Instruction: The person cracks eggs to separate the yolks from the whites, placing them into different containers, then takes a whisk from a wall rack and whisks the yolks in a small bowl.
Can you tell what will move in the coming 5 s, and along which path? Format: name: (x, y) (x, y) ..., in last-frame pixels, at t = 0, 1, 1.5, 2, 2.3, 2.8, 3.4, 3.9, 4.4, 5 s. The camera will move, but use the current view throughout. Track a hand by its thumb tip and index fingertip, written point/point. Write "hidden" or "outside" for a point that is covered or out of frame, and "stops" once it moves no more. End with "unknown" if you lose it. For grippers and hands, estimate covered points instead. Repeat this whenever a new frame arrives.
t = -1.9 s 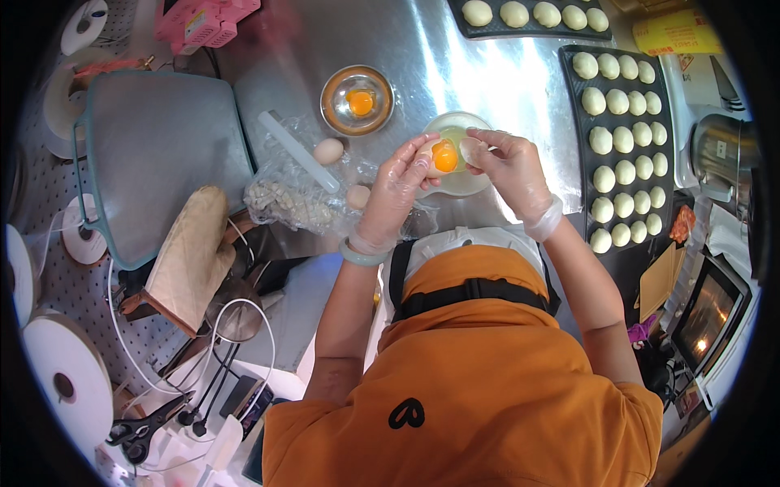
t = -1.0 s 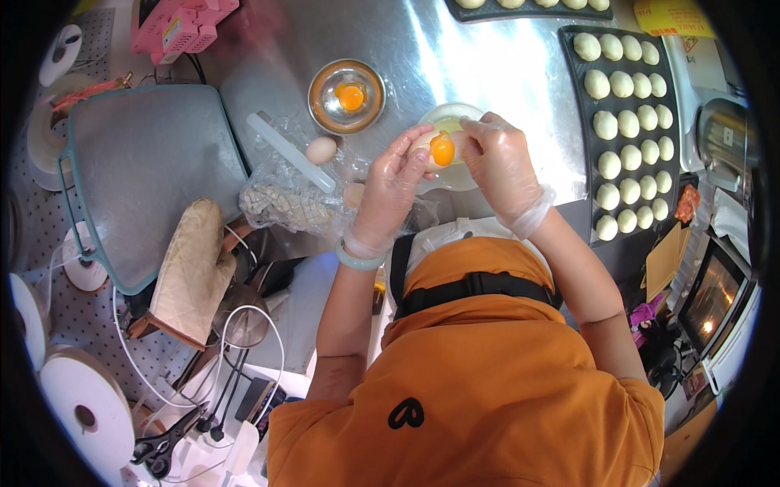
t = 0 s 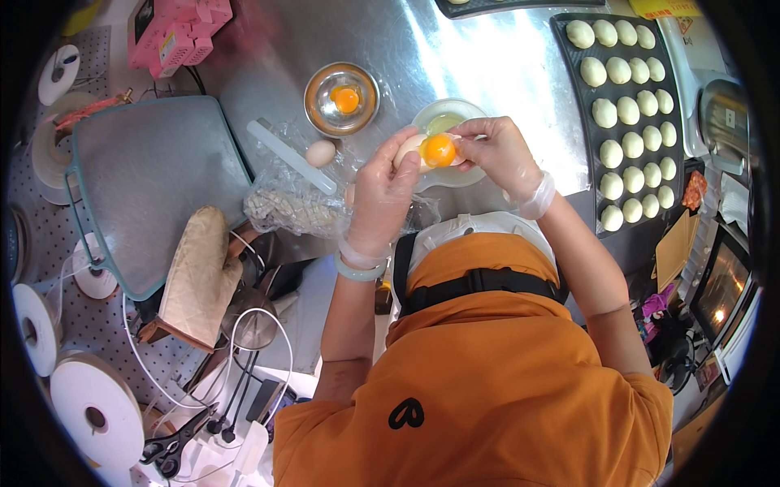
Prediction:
brown eggshell half: (411, 152) (425, 153) hidden hidden hidden hidden (338, 217) (345, 211) (344, 221) (344, 221)
brown eggshell half: (453, 151) (461, 148) (457, 137) (367, 112) (354, 99) (337, 83) (358, 181) (372, 201) stops
brown egg: (321, 153) (321, 153) (321, 153) (321, 153) (321, 153) (321, 153) (321, 153) (392, 173) (485, 204) (540, 208)
left hand: (414, 153)/(416, 134) (427, 156)/(428, 138) (430, 167)/(425, 140) (443, 177)/(438, 151) (453, 182)/(444, 151) (447, 176)/(434, 149) (340, 218)/(330, 203) (358, 215)/(338, 208) (333, 221)/(325, 215) (385, 186)/(381, 172)
right hand: (453, 142)/(446, 137) (464, 138)/(457, 133) (463, 124)/(453, 119) (378, 93)/(374, 92) (355, 83)/(337, 80) (348, 64)/(344, 58) (368, 174)/(365, 170) (344, 156)/(321, 145) (471, 215)/(474, 182) (525, 200)/(550, 189)

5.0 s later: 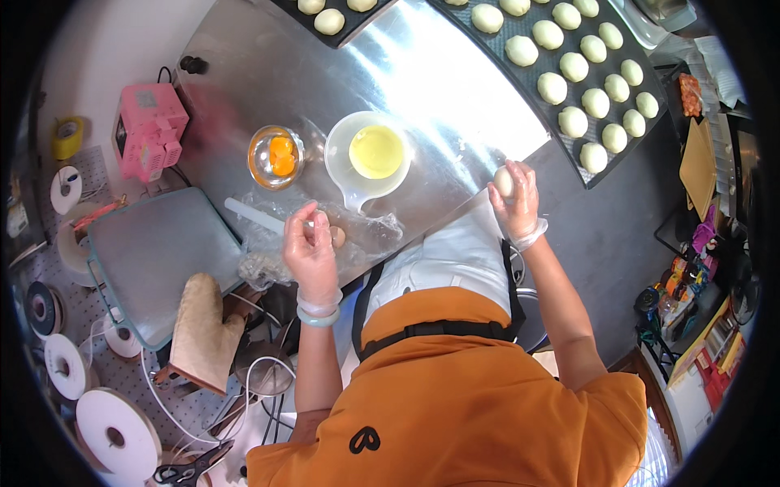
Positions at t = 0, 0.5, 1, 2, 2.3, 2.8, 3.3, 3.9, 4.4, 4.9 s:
brown egg: (505, 183) (499, 178) (357, 191) (363, 172) (358, 167) (355, 165) (347, 171) (324, 176) (330, 180) (340, 182)
brown eggshell half: hidden hidden hidden hidden hidden hidden hidden (357, 155) (374, 150) (366, 150)
left hand: (323, 217)/(318, 206) (334, 226)/(325, 211) (376, 210)/(353, 170) (382, 183)/(354, 157) (373, 175)/(351, 155) (373, 171)/(346, 151) (359, 180)/(350, 155) (323, 184)/(326, 156) (330, 187)/(333, 161) (341, 189)/(347, 162)
right hand: (491, 182)/(506, 158) (481, 187)/(497, 150) (359, 195)/(358, 184) (361, 179)/(366, 168) (357, 174)/(361, 162) (351, 172)/(356, 160) (355, 166)/(359, 166) (361, 165)/(334, 145) (383, 163)/(360, 137) (380, 154)/(353, 139)

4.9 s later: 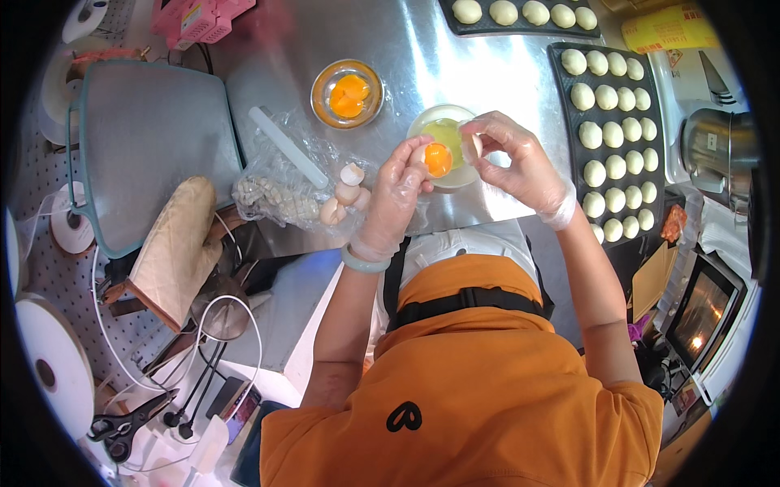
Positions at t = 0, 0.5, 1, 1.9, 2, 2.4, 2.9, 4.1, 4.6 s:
brown egg: (431, 159) (426, 163) (419, 157) (423, 154) (424, 150) (428, 150) (429, 152) (349, 112) (335, 97)
brown eggshell half: (472, 147) (455, 161) (450, 158) (465, 143) (466, 143) (465, 148) (458, 147) (467, 142) (460, 146)
left hand: (424, 165)/(434, 142) (426, 166)/(437, 151) (424, 158)/(429, 147) (427, 165)/(423, 139) (429, 164)/(426, 135) (430, 164)/(431, 132) (428, 158)/(434, 138) (338, 115)/(351, 96) (336, 107)/(334, 81)
right hand: (480, 158)/(466, 132) (463, 173)/(443, 148) (458, 171)/(442, 142) (473, 155)/(458, 124) (476, 155)/(461, 125) (476, 162)/(462, 132) (469, 162)/(448, 137) (478, 157)/(467, 129) (470, 163)/(459, 138)

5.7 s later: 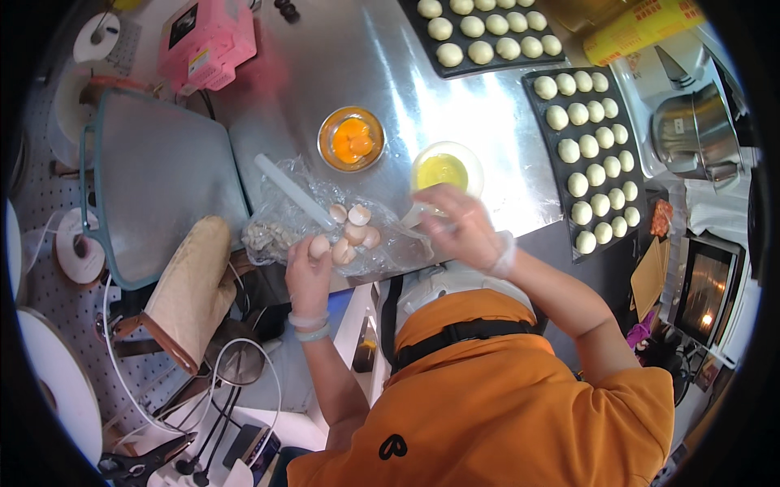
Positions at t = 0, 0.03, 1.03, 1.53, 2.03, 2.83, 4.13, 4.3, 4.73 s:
left hand: (324, 255)/(312, 240) (323, 255)/(311, 240) (417, 235)/(397, 213) (417, 230)/(400, 212) (380, 262)/(355, 243) (347, 297)/(321, 288) unknown
right hand: (427, 217)/(419, 195) (449, 203)/(442, 184) (518, 198)/(512, 188) (514, 216)/(507, 207) (509, 198)/(503, 197) (344, 227)/(340, 221) outside unknown

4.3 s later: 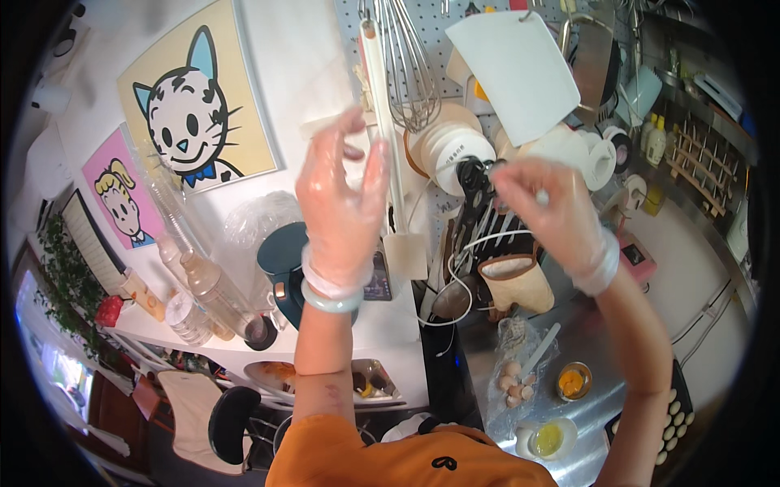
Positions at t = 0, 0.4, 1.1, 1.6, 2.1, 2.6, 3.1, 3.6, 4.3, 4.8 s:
translucent plastic measuring cup: (547, 438) (547, 438) (547, 438) (547, 438) (547, 438) (547, 438) (555, 438) (580, 393) (593, 328) (595, 322)
small steel whisk: hidden hidden outside outside (582, 292) (606, 387) (596, 383) stops
large steel balloon whisk: (408, 61) (410, 38) (466, 5) (476, 32) hidden hidden hidden hidden hidden hidden
left hand: (381, 146)/(358, 112) outside outside outside (516, 336)/(522, 317) (550, 392)/(549, 380) (527, 444)/(529, 433) (546, 401)/(545, 394) (574, 332)/(569, 331) (578, 319)/(574, 317)
right hand: (505, 188)/(499, 183) outside outside outside (541, 306)/(532, 295) (612, 386)/(611, 390) (597, 379)/(597, 379) (599, 378)/(598, 377) (596, 376)/(594, 376) (593, 378)/(592, 378)

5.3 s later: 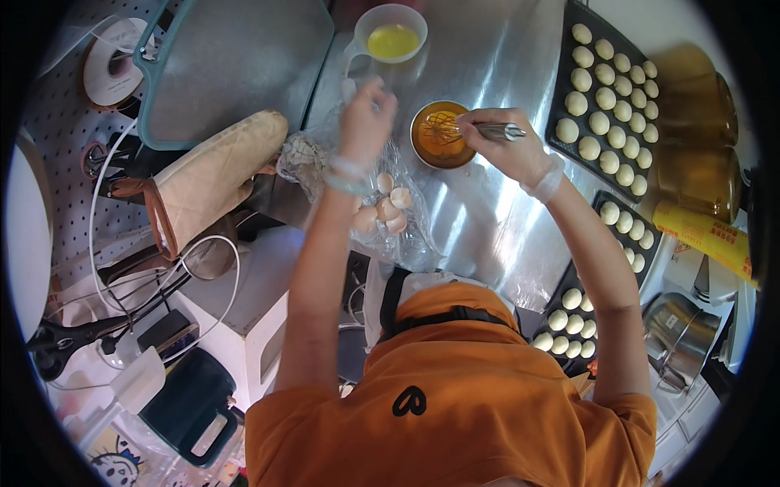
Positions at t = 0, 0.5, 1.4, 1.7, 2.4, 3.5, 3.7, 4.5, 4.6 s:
left hand: (388, 96)/(375, 79) (436, 161)/(419, 131) stops

